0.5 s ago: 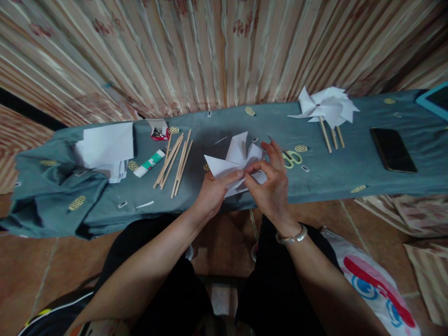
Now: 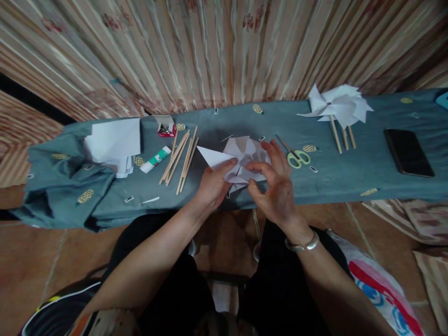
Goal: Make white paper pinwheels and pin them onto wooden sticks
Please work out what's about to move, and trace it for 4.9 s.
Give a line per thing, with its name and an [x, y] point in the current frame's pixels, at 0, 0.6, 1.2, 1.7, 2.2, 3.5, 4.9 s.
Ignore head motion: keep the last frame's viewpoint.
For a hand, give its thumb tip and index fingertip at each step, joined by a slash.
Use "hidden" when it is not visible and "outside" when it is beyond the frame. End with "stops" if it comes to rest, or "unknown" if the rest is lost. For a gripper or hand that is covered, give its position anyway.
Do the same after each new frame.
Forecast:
left hand: [242, 160]/[238, 158] [243, 161]/[239, 159] [248, 167]/[247, 166] [249, 170]/[245, 169] [250, 170]/[245, 167] [238, 164]/[235, 163] [243, 163]/[240, 162]
right hand: [251, 181]/[245, 171] [246, 178]/[243, 179] [253, 171]/[253, 173] [251, 170]/[253, 173] [250, 169]/[256, 169] [257, 162]/[260, 150] [250, 170]/[246, 172]

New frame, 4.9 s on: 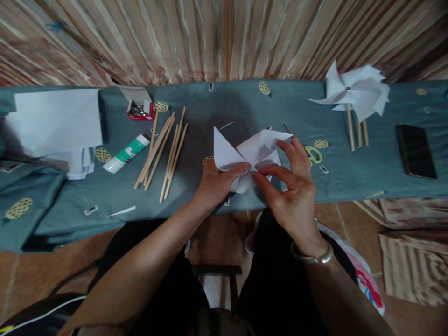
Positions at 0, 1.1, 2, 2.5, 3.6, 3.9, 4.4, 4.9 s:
white paper pinwheel: [250, 164] [254, 167] [222, 140] [215, 141] [220, 146] [223, 147] [242, 158] [240, 162]
metal thumbtack: hidden hidden [268, 170] [268, 170] [256, 178] [253, 180] [247, 170] [242, 169]
left hand: [251, 164]/[245, 161] [255, 171]/[249, 168] [226, 142]/[216, 136] [218, 145]/[208, 139] [219, 147]/[214, 142] [224, 151]/[217, 147] [243, 162]/[239, 160] [241, 167]/[236, 170]
right hand: [259, 175]/[254, 177] [260, 173]/[257, 179] [297, 156]/[291, 156] [271, 172]/[265, 170] [260, 177]/[256, 175] [256, 183]/[250, 182] [252, 175]/[246, 171] [250, 173]/[248, 171]

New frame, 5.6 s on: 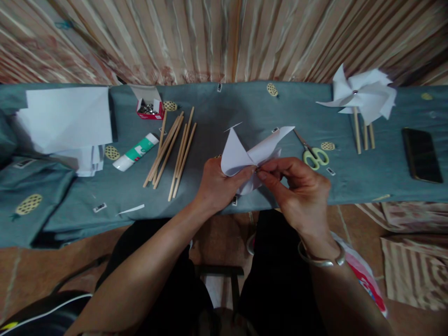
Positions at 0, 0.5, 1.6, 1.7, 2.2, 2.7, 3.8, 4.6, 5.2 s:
metal thumbtack: [256, 168] [257, 169] [253, 175] [253, 175] [252, 172] [248, 167] [248, 163] hidden hidden
left hand: [254, 169]/[249, 173] [256, 171]/[251, 174] [253, 173]/[249, 173] [254, 174]/[248, 171] [252, 171]/[248, 169] [248, 166]/[245, 166] [246, 164]/[243, 167] [246, 164]/[251, 162] [245, 165]/[250, 165]
right hand: [261, 174]/[262, 172] [260, 172]/[261, 170] [255, 175]/[289, 134] [254, 177]/[288, 134] [253, 173]/[277, 139] [251, 168]/[267, 141] [250, 161]/[265, 142] [251, 164]/[263, 144] [251, 165]/[263, 146]

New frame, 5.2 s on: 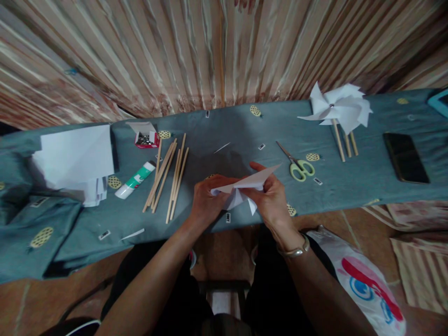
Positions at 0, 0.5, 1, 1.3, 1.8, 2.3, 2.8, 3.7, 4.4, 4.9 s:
white paper pinwheel: [237, 188] [237, 183] [237, 183] [236, 187] [236, 185] [244, 185] [242, 188] [258, 213] [273, 228] [273, 232]
wooden stick: [173, 187] [173, 187] [173, 187] [173, 187] [173, 187] [173, 187] [173, 190] [215, 207] [231, 218] [231, 221]
left hand: [233, 186]/[239, 185] [236, 189]/[234, 189] [238, 192]/[237, 186] [238, 194]/[236, 188] [204, 179]/[221, 174] [171, 172]/[178, 169] [174, 173]/[180, 172] [233, 201]/[230, 192] [248, 214]/[252, 211] [249, 218]/[256, 214]
right hand: [239, 187]/[250, 166] [236, 184]/[247, 167] [236, 185]/[244, 174] [235, 188]/[243, 177] [239, 185]/[248, 178] [246, 187]/[253, 178] [244, 190]/[251, 180] [268, 213]/[270, 191] [286, 221]/[285, 206] [287, 227]/[296, 203]

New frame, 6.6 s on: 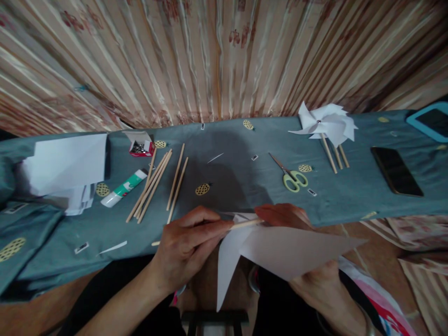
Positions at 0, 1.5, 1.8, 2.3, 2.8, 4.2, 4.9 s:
white paper pinwheel: [256, 243] [245, 237] [242, 237] [237, 236] [231, 235] [212, 158] [221, 153]
wooden stick: [209, 232] [194, 239] [191, 240] [186, 242] [184, 242] [203, 204] [213, 202]
metal thumbtack: hidden hidden hidden hidden hidden [212, 157] [221, 152]
left hand: [223, 230]/[240, 227] [214, 235]/[227, 226] [212, 238]/[223, 229] [207, 239]/[221, 230] [206, 239]/[219, 231] [211, 188]/[201, 185] [221, 184]/[217, 186]
right hand: [268, 241]/[258, 216] [260, 235]/[242, 220] [255, 233]/[240, 221] [251, 232]/[232, 226] [246, 230]/[230, 223] [235, 204]/[232, 196] [205, 226]/[210, 221]

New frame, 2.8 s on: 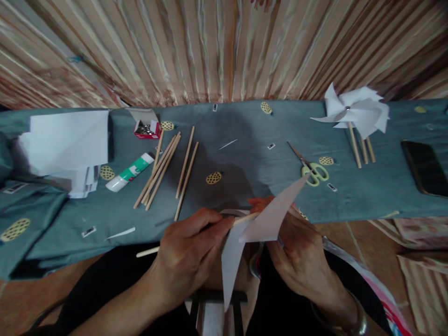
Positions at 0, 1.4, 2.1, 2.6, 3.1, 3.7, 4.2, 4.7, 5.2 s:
white paper pinwheel: [252, 229] [230, 142] [241, 136] [254, 127] [259, 134] [282, 172] [269, 167] [264, 166] [264, 165]
wooden stick: [199, 234] [218, 194] [229, 192] [239, 182] [232, 168] [240, 192] [232, 185] hidden hidden
metal thumbtack: hidden [231, 140] [241, 135] [255, 125] [259, 134] [284, 173] [269, 166] [265, 165] [265, 164]
left hand: [224, 232]/[238, 224] [229, 176]/[217, 172] [240, 172]/[233, 174] [251, 182]/[242, 171] [242, 179]/[239, 179] [250, 199]/[248, 205] [233, 189]/[238, 194] [230, 187]/[233, 197] [229, 184]/[236, 194]
right hand: [267, 224]/[249, 216] [255, 195]/[248, 186] [220, 217]/[223, 212] [232, 205]/[230, 202] [300, 181]/[295, 177] [289, 175]/[285, 169] [271, 167]/[273, 163] [267, 166]/[268, 163] [265, 165]/[268, 161]

